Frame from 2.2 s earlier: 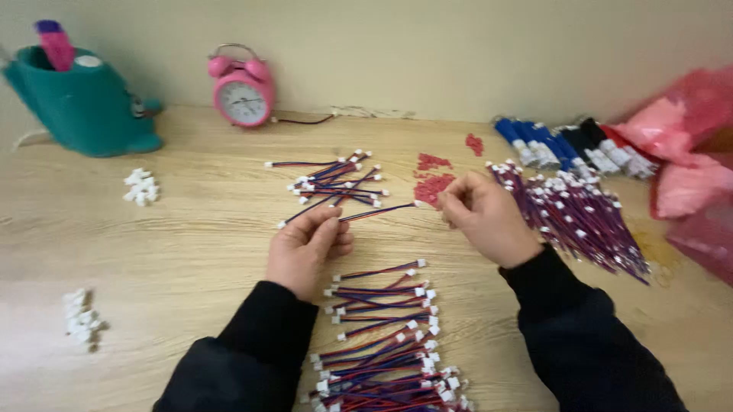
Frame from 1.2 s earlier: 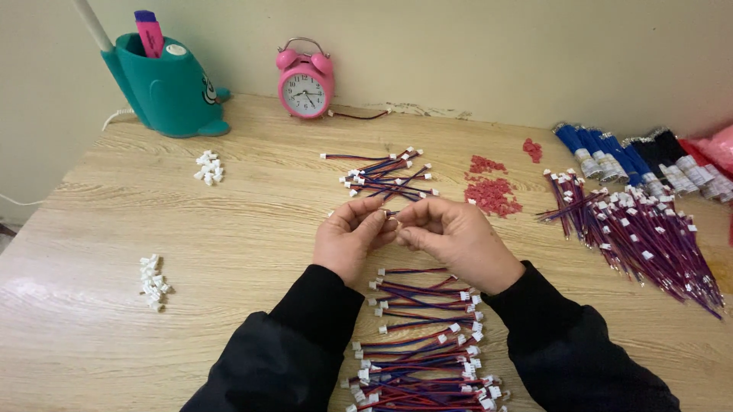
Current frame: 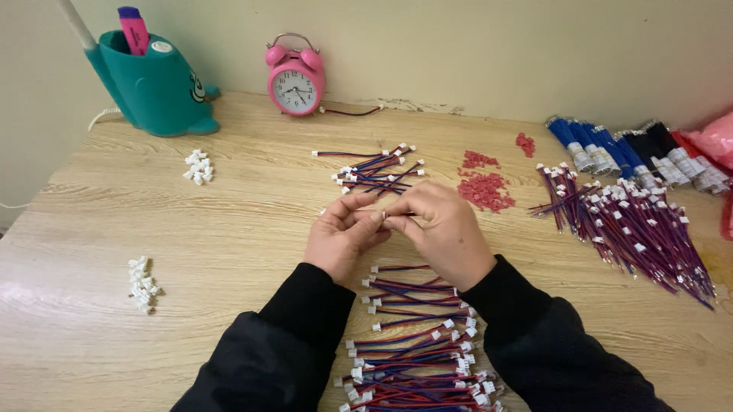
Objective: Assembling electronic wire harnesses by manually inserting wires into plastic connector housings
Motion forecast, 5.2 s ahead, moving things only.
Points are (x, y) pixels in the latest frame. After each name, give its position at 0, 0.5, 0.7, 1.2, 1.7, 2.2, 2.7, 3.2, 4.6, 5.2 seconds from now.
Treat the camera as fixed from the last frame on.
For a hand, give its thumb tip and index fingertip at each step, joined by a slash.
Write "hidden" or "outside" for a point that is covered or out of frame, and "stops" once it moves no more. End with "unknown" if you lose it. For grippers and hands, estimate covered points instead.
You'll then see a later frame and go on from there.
red and blue wire harness with white connectors: (391, 217) (383, 212) (380, 199) (400, 233) (419, 266) stops
red and blue wire harness with white connectors: hidden hidden hidden hidden hidden hidden (391, 183) (419, 214) (427, 216) (421, 223)
left hand: (379, 215)/(374, 199) (363, 222)/(358, 199) (345, 215)/(350, 191) (360, 218)/(356, 202) (411, 239)/(430, 228) (386, 242)/(405, 238) (384, 208)/(370, 192) (380, 212)/(385, 206) (382, 217)/(386, 207) (384, 216)/(386, 208)
right hand: (382, 219)/(383, 216) (379, 217)/(373, 211) (372, 215)/(361, 208) (393, 241)/(382, 238) (389, 194)/(393, 186) (370, 188)/(377, 181) (397, 177)/(402, 173) (529, 199)/(523, 195) (493, 223)/(495, 222) (473, 216)/(466, 209)

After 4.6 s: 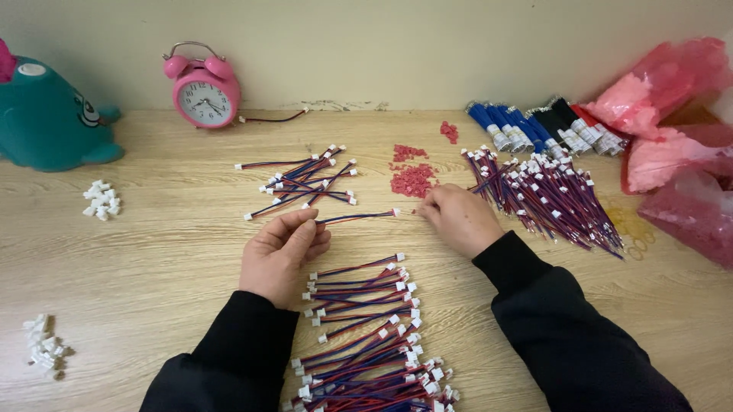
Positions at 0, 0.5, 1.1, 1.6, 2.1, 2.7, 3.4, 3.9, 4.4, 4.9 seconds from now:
red and blue wire harness with white connectors: (356, 215) (352, 224) (328, 216) (325, 217) (327, 216) (329, 221) (331, 221) (335, 221) (335, 223) (340, 230)
left hand: (310, 224)/(314, 213) (313, 223)/(315, 213) (313, 220)/(312, 209) (312, 221)/(307, 208) (315, 222)/(308, 207) (314, 224)/(307, 206) (312, 225)/(305, 204) (312, 225)/(306, 205) (315, 226)/(309, 204) (304, 226)/(289, 197)
right hand: (423, 212)/(426, 211) (398, 209)/(392, 203) (330, 214)/(328, 200) (326, 218)/(318, 209) (318, 221)/(310, 217) (310, 228)/(311, 222) (322, 224)/(315, 220) (323, 226)/(313, 223) (325, 230)/(317, 220) (336, 237)/(330, 232)

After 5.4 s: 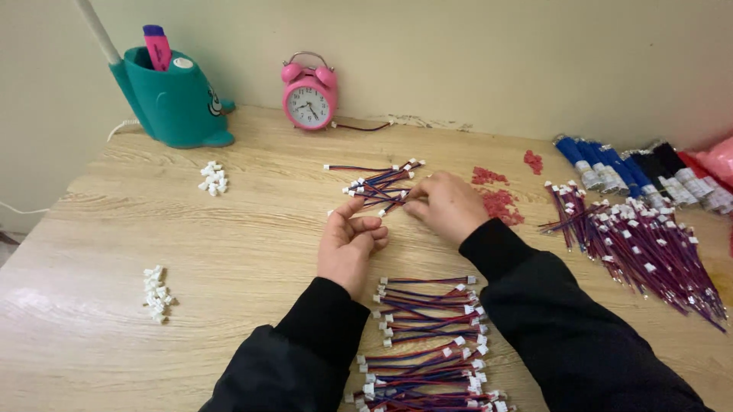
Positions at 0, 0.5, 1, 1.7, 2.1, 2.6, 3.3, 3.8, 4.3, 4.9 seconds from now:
red and blue wire harness with white connectors: (383, 191) (401, 192) (408, 221) (427, 225) (428, 213) (429, 210) (404, 227) (409, 227) (403, 231) (408, 234)
left hand: (372, 238)/(363, 202) (377, 224)/(370, 207) (376, 220)/(380, 212) (382, 224)/(386, 218) (385, 225)/(388, 217) (387, 227)/(390, 217) (389, 227)/(385, 214) (390, 230)/(385, 215) (388, 229)/(381, 211) (395, 235)/(385, 210)
right hand: (405, 207)/(411, 199) (434, 192)/(433, 186) (446, 222)/(440, 219) (494, 241)/(490, 232) (498, 227)/(497, 226) (426, 240)/(421, 223) (402, 234)/(398, 223) (398, 230)/(400, 217) (400, 233)/(394, 229) (409, 239)/(400, 229)

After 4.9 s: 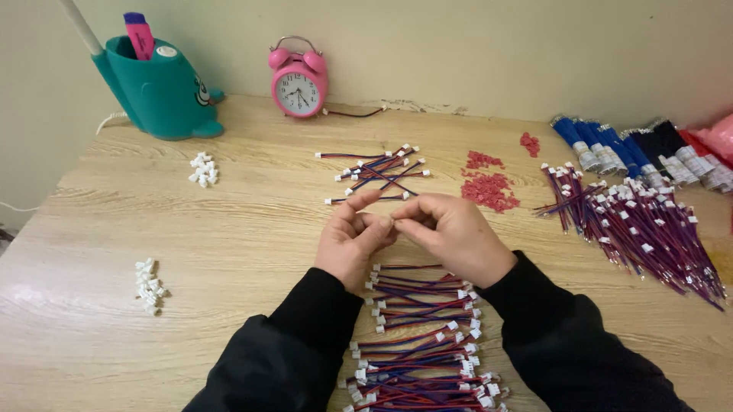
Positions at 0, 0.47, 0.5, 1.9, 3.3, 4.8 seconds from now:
red and blue wire harness with white connectors: (400, 220) (418, 267) stops
red and blue wire harness with white connectors: (371, 198) (368, 199) (368, 198) (412, 220) (413, 219) (408, 213)
left hand: (387, 221)/(377, 197) (370, 221)/(355, 190) (371, 220)/(355, 190) (372, 208)/(373, 206) (373, 210)/(375, 206) (379, 213)/(380, 206)
right hand: (400, 225)/(390, 215) (404, 200)/(404, 188) (400, 199)/(401, 186) (516, 215)/(507, 210) (519, 218)/(520, 212) (440, 209)/(436, 198)

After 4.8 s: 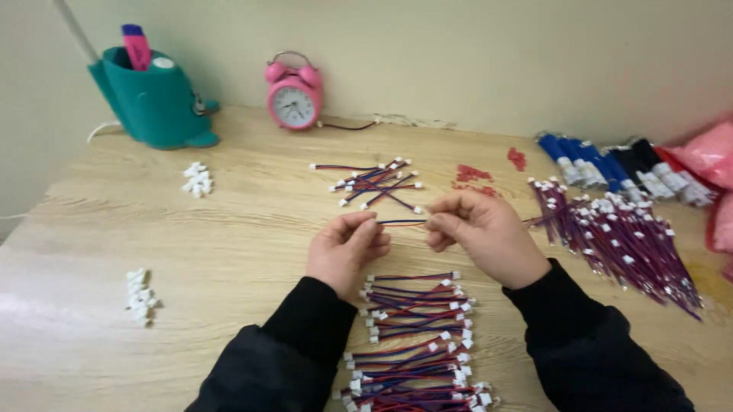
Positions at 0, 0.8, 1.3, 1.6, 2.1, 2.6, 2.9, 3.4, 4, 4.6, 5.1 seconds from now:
red and blue wire harness with white connectors: (401, 223) (389, 226) (383, 220) (385, 226) (388, 226) (387, 230) (391, 230) (397, 237) (413, 266) (407, 271) (406, 282)
left hand: (373, 223)/(373, 217) (374, 224)/(369, 213) (369, 221)/(363, 213) (375, 224)/(367, 213) (373, 226)/(366, 214) (374, 228)/(366, 213) (377, 230)/(369, 216) (382, 233)/(371, 209) (368, 224)/(351, 206) (349, 219)/(349, 210) (369, 229)/(367, 215)
right hand: (433, 219)/(428, 209) (396, 225)/(392, 213) (392, 228)/(389, 218) (384, 229)/(382, 226) (380, 227)/(382, 222) (381, 232)/(378, 230) (394, 236)/(388, 230) (399, 236)/(395, 237) (406, 208)/(415, 207) (430, 264)/(433, 254) (503, 227)/(505, 222)

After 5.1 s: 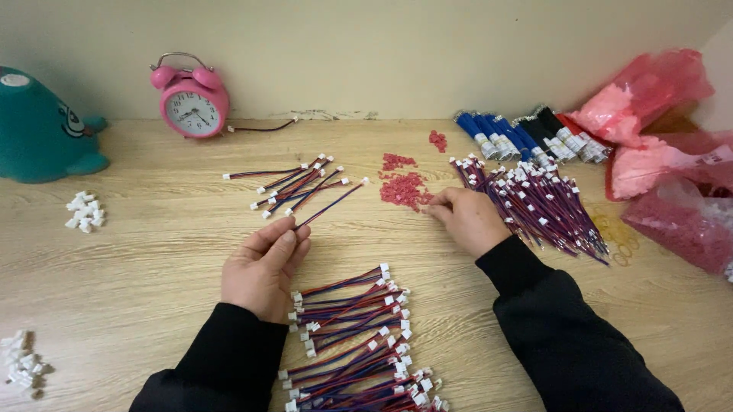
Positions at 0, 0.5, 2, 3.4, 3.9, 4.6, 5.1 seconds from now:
red and blue wire harness with white connectors: (330, 206) (333, 208) (309, 223) (314, 227) (312, 232) (326, 247) (347, 280)
left hand: (294, 236)/(290, 221) (290, 232)/(290, 221) (295, 230)/(290, 216) (296, 232)/(284, 212) (300, 235)/(288, 216) (301, 241)/(277, 211) (290, 245)/(264, 210)
right hand: (429, 209)/(431, 204) (420, 208)/(423, 208) (299, 226)/(295, 224) (303, 232)/(302, 225) (299, 236)/(295, 235) (319, 254)/(315, 251) (322, 186)/(319, 180)

